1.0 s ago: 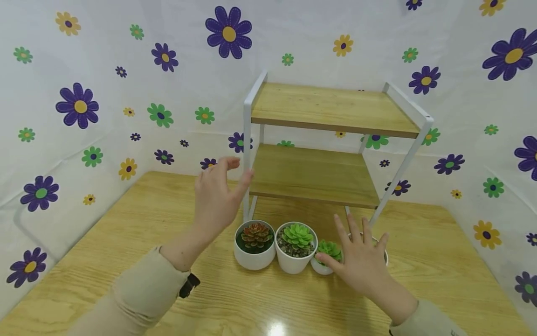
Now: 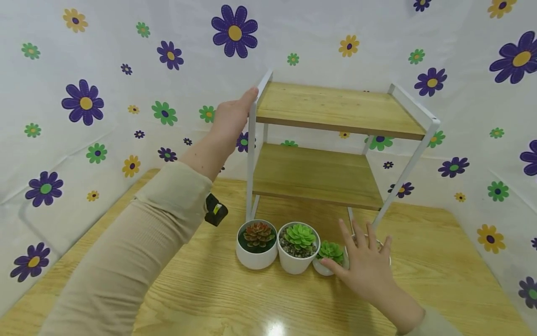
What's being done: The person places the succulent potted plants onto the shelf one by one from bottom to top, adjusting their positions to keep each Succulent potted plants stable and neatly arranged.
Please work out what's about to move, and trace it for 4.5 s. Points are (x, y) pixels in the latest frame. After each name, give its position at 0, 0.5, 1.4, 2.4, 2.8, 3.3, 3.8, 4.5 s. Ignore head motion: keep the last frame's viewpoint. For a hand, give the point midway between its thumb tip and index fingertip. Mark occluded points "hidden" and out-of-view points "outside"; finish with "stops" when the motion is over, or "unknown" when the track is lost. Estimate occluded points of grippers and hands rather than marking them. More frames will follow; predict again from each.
yellow-green succulent in tall white pot: (381, 257) (381, 257) (363, 260) (373, 258) (368, 235) (327, 184) (297, 162) (284, 159)
right hand: (319, 234) (341, 228) (358, 248) (363, 246) (358, 224) (321, 174) (293, 151) (280, 149)

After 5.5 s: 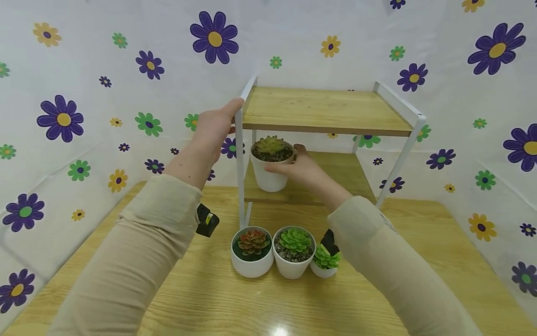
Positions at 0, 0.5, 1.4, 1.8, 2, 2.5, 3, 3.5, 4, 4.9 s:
green succulent in small round white pot: (325, 261) (325, 261) (325, 261) (325, 261) (325, 261) (326, 259) (326, 259) (330, 259) (340, 252) (352, 217)
right hand: (273, 154) (289, 166) (324, 222) (324, 246) (324, 250) (318, 253) (313, 253) (318, 252) (327, 249) (336, 214)

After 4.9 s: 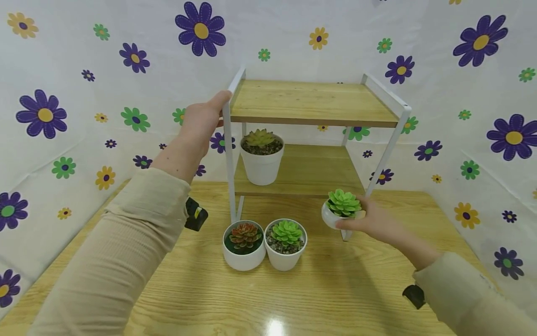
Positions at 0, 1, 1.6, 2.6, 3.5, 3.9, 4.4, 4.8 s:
green succulent in small round white pot: (341, 209) (324, 166) (320, 165) (317, 166) stops
right hand: (326, 207) (311, 170) (308, 168) (310, 170) (314, 194) (308, 214) (303, 230) (299, 235)

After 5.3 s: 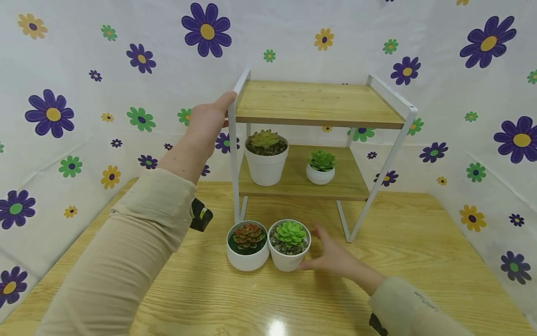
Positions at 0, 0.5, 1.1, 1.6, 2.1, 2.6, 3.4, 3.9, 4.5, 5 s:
bright green succulent in tall white pot: (289, 245) (289, 245) (289, 245) (292, 239) (301, 225) (310, 183) (300, 80) (284, 71) (283, 72) (277, 72)
right hand: (294, 238) (284, 236) (284, 235) (287, 230) (296, 216) (306, 174) (293, 78) (279, 62) (280, 62) (267, 67)

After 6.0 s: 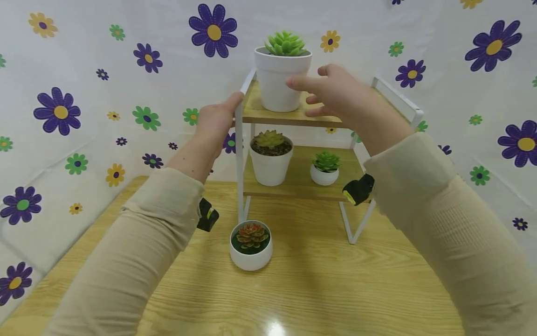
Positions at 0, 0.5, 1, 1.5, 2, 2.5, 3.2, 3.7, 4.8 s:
reddish succulent in wide white bowl pot: (251, 245) (251, 245) (251, 245) (251, 245) (251, 245) (249, 245) (270, 247) (290, 249) (325, 239)
right hand: (295, 81) (314, 110) (298, 178) (274, 232) (255, 237) (247, 236) (266, 238) (285, 239) (317, 231)

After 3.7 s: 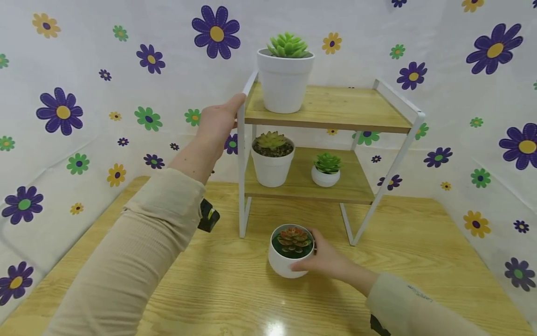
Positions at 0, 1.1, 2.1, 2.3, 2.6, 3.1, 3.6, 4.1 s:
reddish succulent in wide white bowl pot: (291, 250) (327, 241) (387, 177) (394, 153) (391, 111) (377, 94) (369, 91) (361, 88)
right hand: (286, 241) (318, 232) (376, 168) (382, 145) (376, 108) (367, 88) (358, 88) (356, 84)

